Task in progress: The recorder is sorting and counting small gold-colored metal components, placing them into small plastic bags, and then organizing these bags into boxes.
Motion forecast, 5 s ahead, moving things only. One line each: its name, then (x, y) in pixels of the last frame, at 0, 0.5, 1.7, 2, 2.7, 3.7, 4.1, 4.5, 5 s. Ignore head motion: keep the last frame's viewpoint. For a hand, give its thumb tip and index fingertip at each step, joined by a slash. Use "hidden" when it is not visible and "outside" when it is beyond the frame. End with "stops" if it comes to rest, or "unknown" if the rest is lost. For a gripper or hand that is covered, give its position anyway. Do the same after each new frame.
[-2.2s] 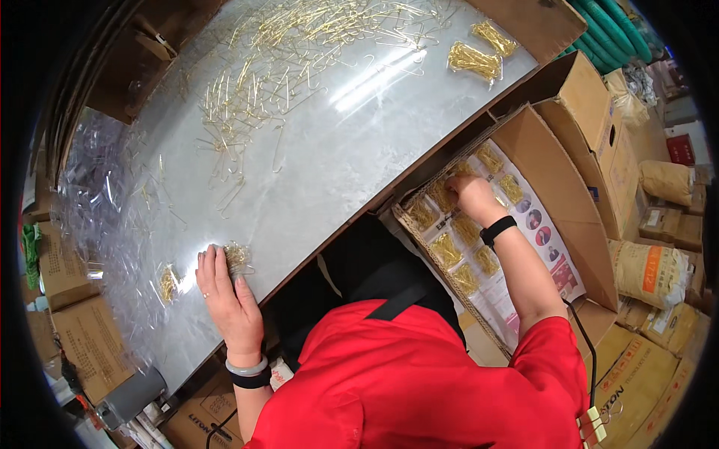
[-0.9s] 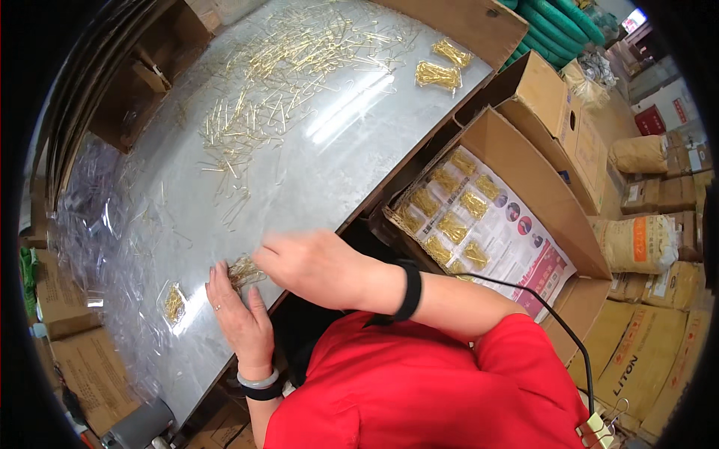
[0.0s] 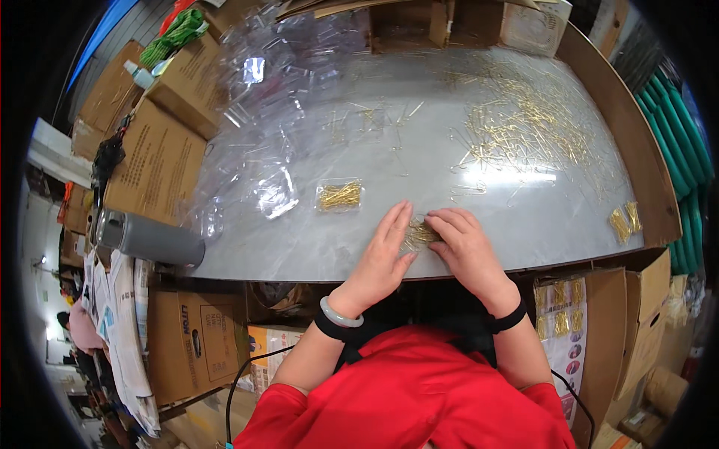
small bunch of gold hooks: (420, 233) (418, 236) (436, 241) (434, 244) (436, 248) (440, 248) (437, 247) (439, 248) (433, 248)
left hand: (413, 254)/(409, 204) (404, 264)/(398, 220) (430, 264)/(431, 223) (426, 263)/(433, 231) (425, 263)/(433, 231) (426, 262)/(435, 239) (427, 262)/(436, 238) (427, 261)/(436, 240) (426, 263)/(433, 227)
right hand: (434, 244)/(430, 218) (435, 244)/(430, 222) (445, 254)/(442, 217) (473, 222)/(476, 190) (456, 243)/(444, 218) (461, 236)/(441, 214) (467, 219)/(459, 192) (457, 228)/(441, 209) (456, 237)/(440, 207)

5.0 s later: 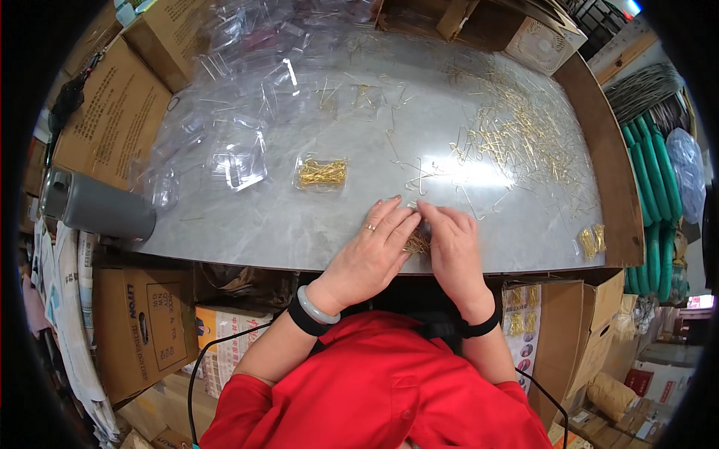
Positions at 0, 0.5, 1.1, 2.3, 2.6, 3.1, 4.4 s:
small bunch of gold hooks: (417, 242) (414, 236) (413, 236) (403, 242) (411, 234) (414, 231) (380, 237)
left hand: (404, 256)/(418, 220) (400, 256)/(413, 211) (402, 253)/(413, 213) (377, 255)/(414, 216) (399, 258)/(412, 216) (397, 247)/(406, 216) (380, 259)/(384, 193)
right hand: (437, 232)/(427, 200) (412, 247)/(420, 205) (419, 251)/(422, 218) (406, 263)/(411, 256) (417, 247)/(419, 236) (427, 246)/(436, 194) (389, 251)/(388, 211)

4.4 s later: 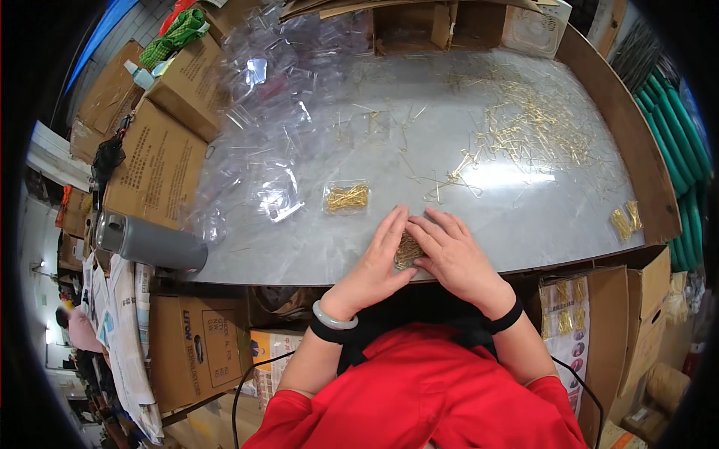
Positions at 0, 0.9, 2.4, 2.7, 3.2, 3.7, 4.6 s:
clear plastic tray of gold hooks: (346, 198) (346, 198) (406, 294) (406, 298) (405, 310) (412, 249) (426, 251)
small bunch of gold hooks: (408, 248) (413, 242) (409, 282) hidden hidden hidden hidden
left hand: (411, 269)/(404, 207) (318, 229)/(316, 224) (391, 301)/(392, 305) (394, 303)/(396, 305) (389, 322)/(388, 324) (398, 263)/(389, 226) (420, 272)/(413, 230)
right hand: (419, 260)/(411, 223) (432, 250)/(425, 232) (430, 286)/(419, 269) (432, 302)/(416, 286) (426, 321)/(412, 308) (426, 255)/(424, 244) (447, 262)/(459, 235)

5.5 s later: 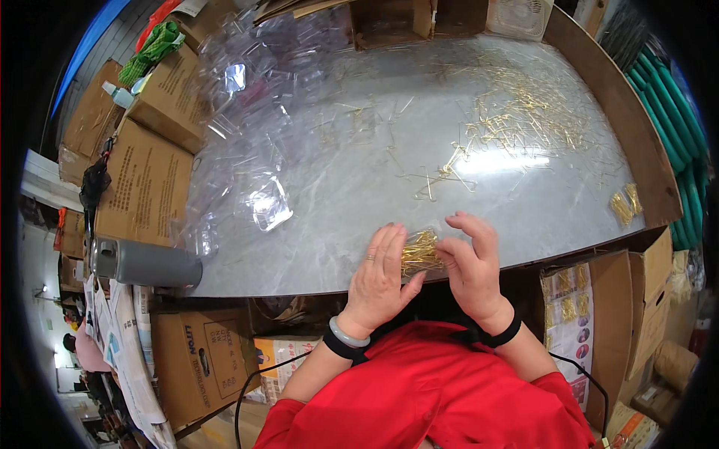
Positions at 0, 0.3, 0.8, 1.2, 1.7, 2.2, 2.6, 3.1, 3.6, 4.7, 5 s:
left hand: (420, 273)/(402, 227) (420, 274)/(405, 231) (422, 272)/(407, 232) (422, 271)/(407, 230) (422, 273)/(410, 234) (422, 273)/(409, 234) (423, 273)/(408, 234) (422, 273)/(410, 236) (424, 273)/(412, 235) (420, 267)/(416, 230) (411, 258)/(386, 223)
right hand: (441, 248)/(443, 242) (442, 251)/(442, 237) (435, 254)/(441, 230) (439, 260)/(444, 230) (442, 253)/(445, 244) (444, 254)/(446, 244) (444, 253)/(449, 248) (444, 248)/(446, 240) (445, 247)/(450, 241) (444, 229)/(436, 213) (456, 244)/(464, 238)

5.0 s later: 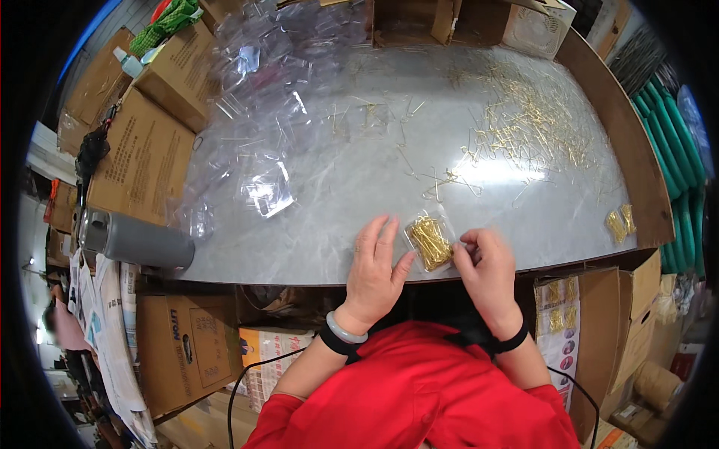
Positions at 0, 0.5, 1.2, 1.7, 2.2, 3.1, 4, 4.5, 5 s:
clear plastic tray of gold hooks: (429, 241) (421, 256) (425, 255) (421, 254) (441, 242) (447, 236) (595, 233) (599, 216) (604, 226)
loose bunch of gold hooks: hidden hidden hidden hidden hidden hidden (532, 139) (532, 139) (519, 119)
left hand: (412, 256)/(391, 219) (435, 277)/(408, 226) (422, 269)/(410, 233) (400, 273)/(391, 225) (399, 266)/(386, 223) (436, 263)/(434, 221) (422, 260)/(406, 208) (417, 260)/(406, 215) (436, 261)/(420, 217)
right hand: (458, 246)/(465, 240) (446, 246)/(439, 221) (447, 271)/(449, 247) (409, 281)/(418, 235) (427, 264)/(443, 225) (441, 262)/(447, 213) (583, 238)/(604, 233) (583, 218)/(613, 210) (473, 141)/(484, 114)

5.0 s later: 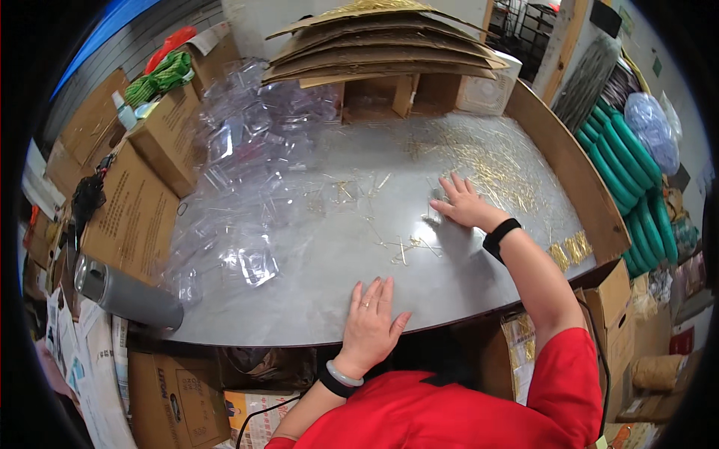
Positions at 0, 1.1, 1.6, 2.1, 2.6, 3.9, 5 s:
loose bunch of gold hooks: (467, 183) (413, 262) (402, 283) (389, 290) (384, 299) (395, 301) (387, 301)
left hand: (407, 315)/(389, 279) (403, 317)/(395, 284) (396, 314)/(392, 284) (385, 315)/(376, 284) (377, 326)/(368, 282) (397, 317)/(392, 287) (398, 315)/(385, 281)
right hand: (430, 207)/(438, 181) (417, 313)/(412, 286) (407, 299)/(404, 284) (389, 309)/(404, 281) (398, 307)/(387, 293) (424, 281)/(430, 278) (393, 268)/(391, 263)

